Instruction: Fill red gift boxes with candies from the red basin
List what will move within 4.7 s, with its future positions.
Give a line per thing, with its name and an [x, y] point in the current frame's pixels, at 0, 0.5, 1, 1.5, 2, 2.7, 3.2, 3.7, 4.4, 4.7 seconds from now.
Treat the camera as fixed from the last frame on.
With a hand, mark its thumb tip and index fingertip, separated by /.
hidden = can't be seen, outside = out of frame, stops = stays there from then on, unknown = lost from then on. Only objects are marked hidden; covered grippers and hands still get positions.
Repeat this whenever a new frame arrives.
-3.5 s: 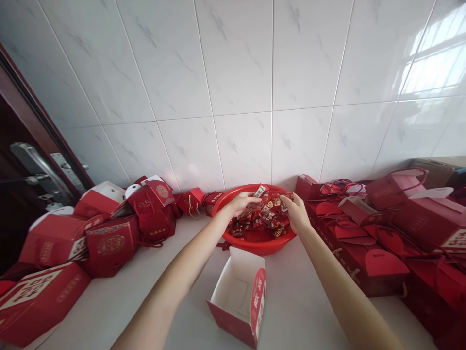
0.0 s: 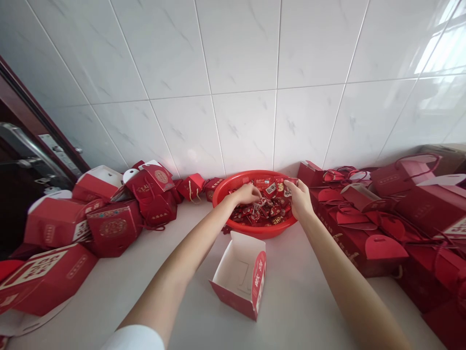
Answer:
handful of red wrapped candies: [289, 189] [289, 189] [288, 188] [290, 187] [289, 187] [290, 188] [288, 186] [260, 223] [249, 259] [250, 285]
small bunch of red wrapped candies: hidden hidden hidden hidden hidden [260, 206] [241, 206] [236, 239] [234, 245] hidden
left hand: [254, 200]/[259, 200] [247, 222]/[249, 216] [259, 221]/[259, 214] [265, 207]/[263, 205] [254, 209]/[257, 208] [257, 219]/[258, 217] [253, 219]/[248, 214] [233, 258]/[231, 254] [232, 249]/[242, 253] [232, 247]/[240, 250]
right hand: [283, 179]/[287, 182] [282, 180]/[285, 182] [282, 180]/[285, 181] [284, 179]/[287, 182] [284, 179]/[287, 182] [285, 179]/[287, 181] [280, 178]/[284, 179] [245, 218]/[249, 220] [245, 256]/[246, 271] [241, 250]/[230, 254]

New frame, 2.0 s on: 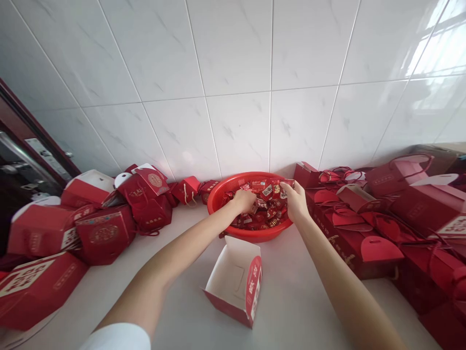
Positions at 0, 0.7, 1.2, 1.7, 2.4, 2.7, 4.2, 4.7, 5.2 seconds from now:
red gift box with rounded flaps: [234, 283] [234, 283] [234, 283] [234, 283] [234, 283] [234, 283] [247, 291] stops
handful of red wrapped candies: [285, 190] [286, 190] [283, 189] [254, 228] [244, 266] [245, 293] [245, 293] hidden hidden
small bunch of red wrapped candies: hidden [257, 209] [236, 211] [230, 244] [229, 251] hidden hidden hidden hidden
left hand: [251, 212]/[253, 210] [254, 222]/[255, 220] [247, 223]/[243, 218] [227, 264]/[226, 260] [227, 254]/[237, 259] [226, 253]/[235, 256] unknown
right hand: [280, 181]/[282, 184] [280, 182]/[282, 183] [275, 181]/[278, 182] [238, 224]/[242, 225] [238, 264]/[240, 280] [234, 257]/[223, 261] [283, 282]/[270, 254] [283, 284]/[263, 279] [282, 285]/[263, 288]

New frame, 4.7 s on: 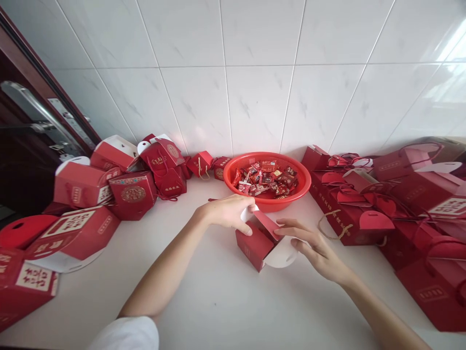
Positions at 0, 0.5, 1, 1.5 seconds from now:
left hand: [251, 233]/[252, 215] [258, 231]/[252, 222] [265, 226]/[265, 210] [269, 237]/[263, 228]
right hand: [292, 237]/[275, 234] [291, 238]/[273, 241] [289, 239]/[279, 222] [281, 234]/[278, 223]

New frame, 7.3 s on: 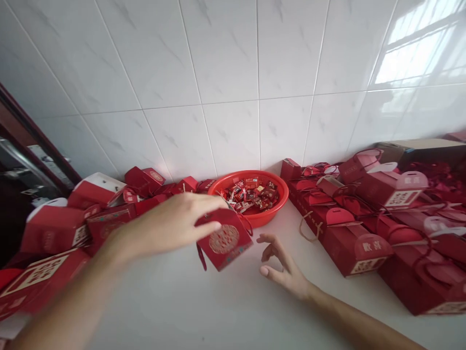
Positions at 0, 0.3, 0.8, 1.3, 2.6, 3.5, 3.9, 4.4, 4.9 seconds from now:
dark red gift box with cord handles: [223, 224] [252, 237] [262, 252] [261, 253] [251, 259] [249, 270] [251, 262] [244, 259] [244, 259]
right hand: [261, 268]/[258, 241] [258, 272]/[266, 227] [258, 271]/[271, 226] [274, 248]/[277, 222] [273, 256]/[265, 227] [268, 259]/[255, 238] [271, 243]/[261, 228] [257, 185]/[255, 187] [261, 184]/[261, 186]

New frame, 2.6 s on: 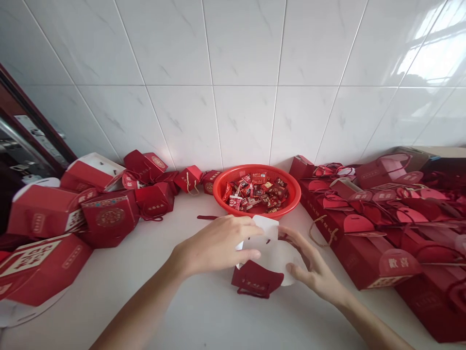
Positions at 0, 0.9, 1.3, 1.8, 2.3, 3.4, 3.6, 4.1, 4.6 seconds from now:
dark red gift box with cord handles: [259, 262] [255, 272] [258, 264] [250, 260] stops
left hand: [259, 254]/[267, 242] [252, 303]/[262, 243] [257, 288]/[261, 244] [253, 220]/[262, 209] [251, 218]/[255, 204] [268, 187]/[264, 179] [269, 189]/[265, 180] [268, 183]/[263, 175] [259, 171]/[258, 181]
right hand: [285, 263]/[277, 229] [280, 265]/[265, 240] [284, 248]/[272, 230] [268, 182]/[265, 183] [272, 181]/[271, 183] [264, 187]/[262, 181] [264, 189]/[265, 183] [261, 193]/[264, 193] [265, 185]/[273, 186]

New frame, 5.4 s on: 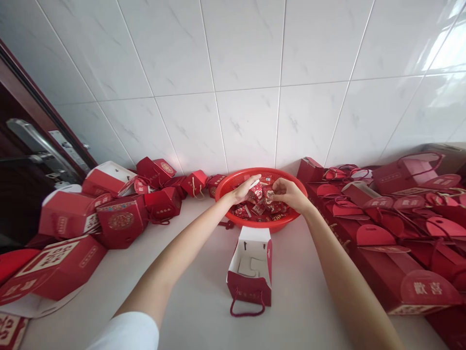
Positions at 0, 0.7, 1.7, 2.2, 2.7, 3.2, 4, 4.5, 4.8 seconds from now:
handful of red and white wrapped candies: [256, 191] [258, 190] [262, 187] [263, 183] [264, 186] [266, 184] [281, 179] [288, 176] [287, 176]
left hand: [263, 176]/[267, 189] [263, 197]/[270, 188] [269, 190]/[266, 184] [268, 187]/[261, 182] [266, 184]/[265, 180] [267, 188]/[267, 182] [268, 207]/[271, 198] [281, 220]/[289, 207] [279, 221]/[284, 212]
right hand: [267, 198]/[274, 191] [270, 194]/[273, 191] [268, 189]/[273, 185] [273, 187]/[276, 183] [268, 194]/[266, 185] [269, 191]/[275, 186] [276, 179]/[278, 177] [285, 175]/[289, 177] [284, 174]/[287, 176]

